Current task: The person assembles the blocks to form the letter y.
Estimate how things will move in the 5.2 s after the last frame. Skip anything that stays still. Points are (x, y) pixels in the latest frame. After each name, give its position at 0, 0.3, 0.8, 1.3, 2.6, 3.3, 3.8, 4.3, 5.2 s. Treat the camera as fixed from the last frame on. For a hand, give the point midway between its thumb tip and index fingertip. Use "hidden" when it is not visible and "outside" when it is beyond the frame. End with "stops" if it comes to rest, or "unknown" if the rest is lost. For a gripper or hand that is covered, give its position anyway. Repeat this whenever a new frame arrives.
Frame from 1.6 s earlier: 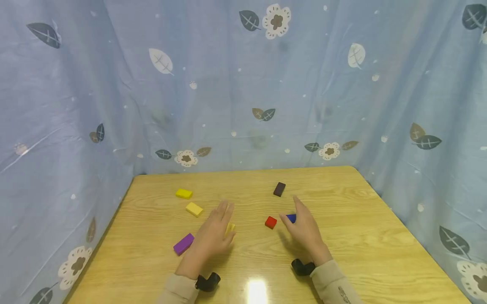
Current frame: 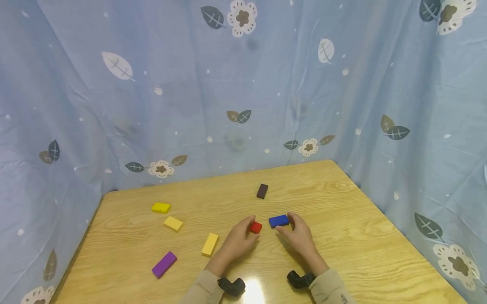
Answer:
small red square block: (256, 227) (256, 227) (255, 227) (255, 226) (253, 221) (251, 219) stops
blue rectangular block: (279, 220) (279, 220) (277, 219) (276, 219) (274, 216) (266, 208) (260, 206) (257, 205) (256, 204)
left hand: (258, 226) (257, 225) (258, 227) (258, 227) (254, 221) (252, 219) stops
right hand: (285, 221) (283, 221) (280, 220) (279, 220) (277, 216) (269, 208) (261, 206) (258, 205) (258, 203)

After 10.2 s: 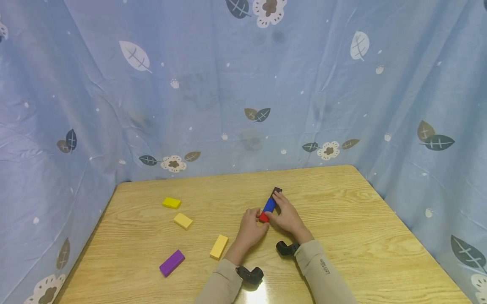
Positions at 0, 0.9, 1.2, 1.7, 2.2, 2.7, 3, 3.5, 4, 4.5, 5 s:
left hand: (266, 218) (249, 221) (236, 229) (224, 241) (221, 244) (222, 246) (222, 246) (224, 246) stops

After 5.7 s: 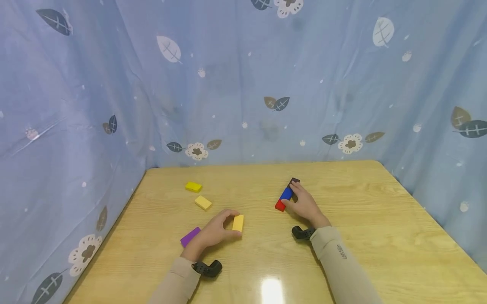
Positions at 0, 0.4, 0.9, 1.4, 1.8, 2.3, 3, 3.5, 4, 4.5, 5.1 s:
longer pale yellow block: (238, 224) (238, 225) (235, 224) (238, 219) (248, 213) (261, 206) (266, 199) stops
left hand: (241, 225) (241, 226) (239, 225) (241, 220) (252, 213) (265, 205) (270, 200) stops

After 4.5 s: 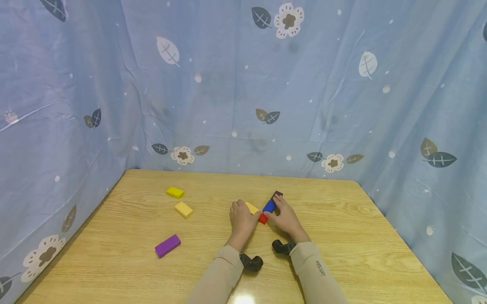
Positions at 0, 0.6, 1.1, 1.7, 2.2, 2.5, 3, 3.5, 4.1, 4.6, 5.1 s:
left hand: (255, 210) (252, 209) (250, 210) (251, 211) (250, 209) (248, 208) (247, 201) (235, 198) (208, 196) (189, 198) (182, 204)

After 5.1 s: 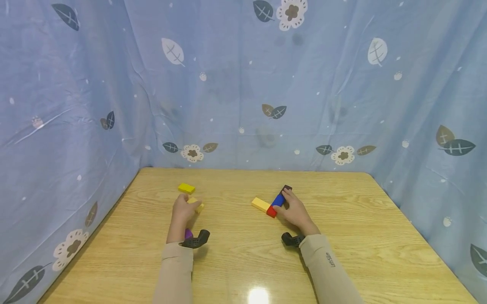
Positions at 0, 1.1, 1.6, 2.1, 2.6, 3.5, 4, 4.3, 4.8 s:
shorter pale yellow block: (196, 203) (196, 203) (196, 202) (201, 198) (213, 195) (233, 195) (243, 194) stops
left hand: (193, 200) (197, 207) (196, 202) (201, 197) (213, 195) (235, 196) (246, 194) stops

